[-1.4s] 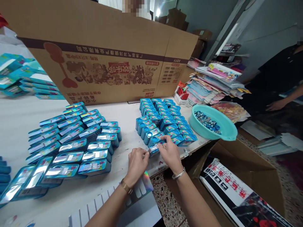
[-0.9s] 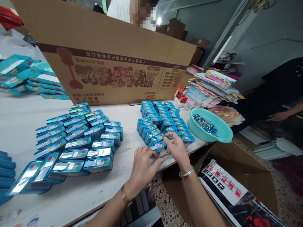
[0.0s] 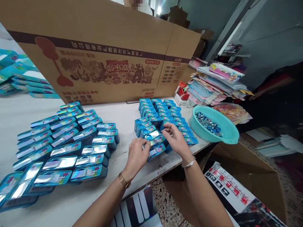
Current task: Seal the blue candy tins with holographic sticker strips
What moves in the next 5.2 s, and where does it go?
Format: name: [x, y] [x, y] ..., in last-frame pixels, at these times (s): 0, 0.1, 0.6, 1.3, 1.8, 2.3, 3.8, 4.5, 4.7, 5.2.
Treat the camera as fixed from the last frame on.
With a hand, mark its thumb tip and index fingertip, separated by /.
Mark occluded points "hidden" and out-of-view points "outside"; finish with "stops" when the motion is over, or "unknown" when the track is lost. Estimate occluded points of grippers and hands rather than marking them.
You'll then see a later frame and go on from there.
holographic sticker strip: hidden hidden hidden hidden hidden hidden [142, 169] [149, 135] stops
left hand: [148, 142]/[151, 147] [150, 141]/[153, 148] [153, 143]/[155, 149] [150, 143]/[152, 148] [153, 144]/[153, 150] [132, 161]/[135, 158] [137, 188]/[147, 172] [143, 138]/[145, 144] [144, 138]/[145, 144] [140, 148]/[143, 151]
right hand: [163, 132]/[163, 127] [164, 132]/[162, 129] [163, 137]/[163, 133] [159, 139]/[155, 134] [161, 138]/[155, 134] [159, 142]/[153, 133] [148, 156]/[149, 160] [153, 131]/[153, 134] [153, 133]/[152, 134] [161, 132]/[156, 125]

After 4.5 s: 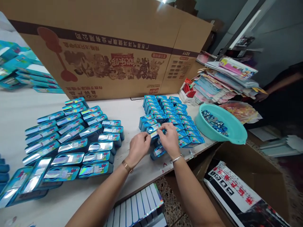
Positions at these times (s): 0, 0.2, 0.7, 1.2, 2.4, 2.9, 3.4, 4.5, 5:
holographic sticker sheet: [135, 208] [135, 208] [135, 208] [125, 213] outside [122, 223] [126, 209] [145, 201] [145, 201]
holographic sticker strip: [154, 134] [155, 135] [156, 135] [157, 139] [157, 139] [157, 139] [157, 139] hidden hidden
holographic sticker strip: hidden hidden hidden hidden hidden hidden [158, 208] [151, 129] [151, 129]
left hand: [149, 136]/[150, 143] [149, 136]/[150, 143] [146, 146]/[148, 149] [148, 219]/[145, 193] [146, 220]/[162, 205] [143, 211]/[157, 197] [136, 192]/[143, 184] [145, 130]/[146, 135] [146, 129]/[148, 133]
right hand: [159, 130]/[159, 132] [159, 131]/[158, 132] [167, 131]/[163, 123] [155, 203]/[152, 186] [158, 205]/[152, 200] [157, 196]/[149, 193] [163, 195]/[160, 201] [156, 124]/[155, 127] [156, 125]/[156, 123]

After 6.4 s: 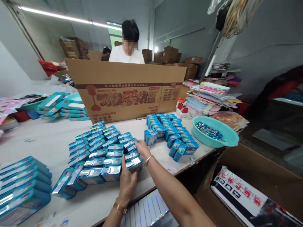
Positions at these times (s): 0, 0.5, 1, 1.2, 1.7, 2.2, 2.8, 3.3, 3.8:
pair of blue candy tins: [150, 137] [149, 136] [151, 146] [150, 153] [152, 148] stops
bunch of three blue candy tins: [177, 148] [177, 148] [177, 148] [177, 148] [178, 150] [180, 152] [177, 157] [160, 169] [158, 158]
left hand: [137, 165]/[124, 153] [141, 180]/[124, 168] [138, 128]/[131, 122] [146, 126]/[140, 122] [175, 140]/[173, 134] [182, 144]/[174, 134] [181, 169]/[165, 150] [164, 180]/[145, 165] [159, 172]/[146, 158]
right hand: [133, 140]/[133, 141] [148, 144]/[144, 133] [155, 149]/[149, 140] [155, 157]/[148, 145] [187, 153]/[176, 139] [185, 152]/[188, 149] [187, 154]/[183, 152] [163, 156]/[162, 158] [164, 144]/[163, 150]

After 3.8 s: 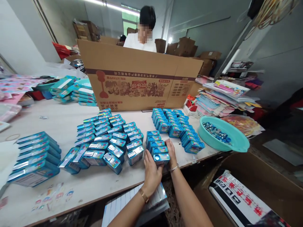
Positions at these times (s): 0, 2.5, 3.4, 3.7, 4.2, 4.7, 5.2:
holographic sticker sheet: [133, 205] [159, 218] [129, 211] [128, 201] outside outside outside
right hand: [168, 139]/[166, 144] outside [173, 174]/[169, 168] [165, 182]/[163, 172] [113, 208]/[110, 201] [115, 209]/[115, 213] [118, 201]/[111, 205]

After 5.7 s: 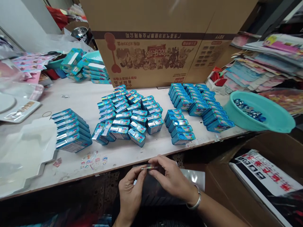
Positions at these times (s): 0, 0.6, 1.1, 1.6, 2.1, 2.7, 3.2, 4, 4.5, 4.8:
holographic sticker sheet: [161, 188] [164, 188] [165, 191] [164, 192] [170, 196] [166, 192] [169, 189] [170, 183] [173, 181] [172, 180]
left hand: [146, 171]/[147, 168] [150, 171]/[148, 165] [159, 179]/[156, 176] [156, 178]/[153, 177] [157, 178]/[151, 177] [153, 175]/[147, 173] [154, 171]/[147, 169] [156, 159]/[151, 147] [155, 158]/[152, 147] [154, 156]/[152, 145]
right hand: [151, 171]/[149, 171] [160, 169]/[158, 173] [163, 179]/[163, 184] [172, 181]/[173, 187] [181, 186]/[189, 195] [190, 188]/[203, 191] [202, 185]/[214, 191] [165, 165]/[160, 157] [162, 164]/[156, 157] [162, 163]/[155, 158]

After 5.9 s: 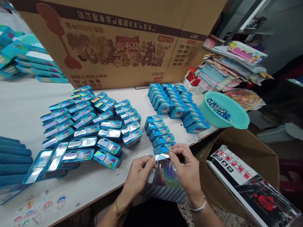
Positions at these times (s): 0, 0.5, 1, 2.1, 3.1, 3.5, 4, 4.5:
holographic sticker sheet: [166, 181] [166, 181] [166, 181] [164, 177] [163, 162] [163, 162] [163, 162] [164, 174]
holographic sticker strip: [162, 156] [162, 149] [165, 148] stops
holographic sticker strip: hidden hidden hidden [146, 174] [159, 151] [160, 142] [162, 138] [164, 140]
left hand: [156, 157]/[155, 171] [156, 150]/[155, 163] [157, 150]/[158, 161] [149, 180]/[152, 158] [158, 166]/[157, 156] [156, 143]/[155, 152] [158, 139]/[156, 147] [156, 158]/[153, 164]
right hand: [170, 152]/[170, 156] [170, 145]/[169, 147] [172, 144]/[174, 139] [154, 180]/[143, 175] [169, 144]/[170, 149] [168, 138]/[168, 142] [168, 135]/[167, 137] [159, 172]/[155, 166]

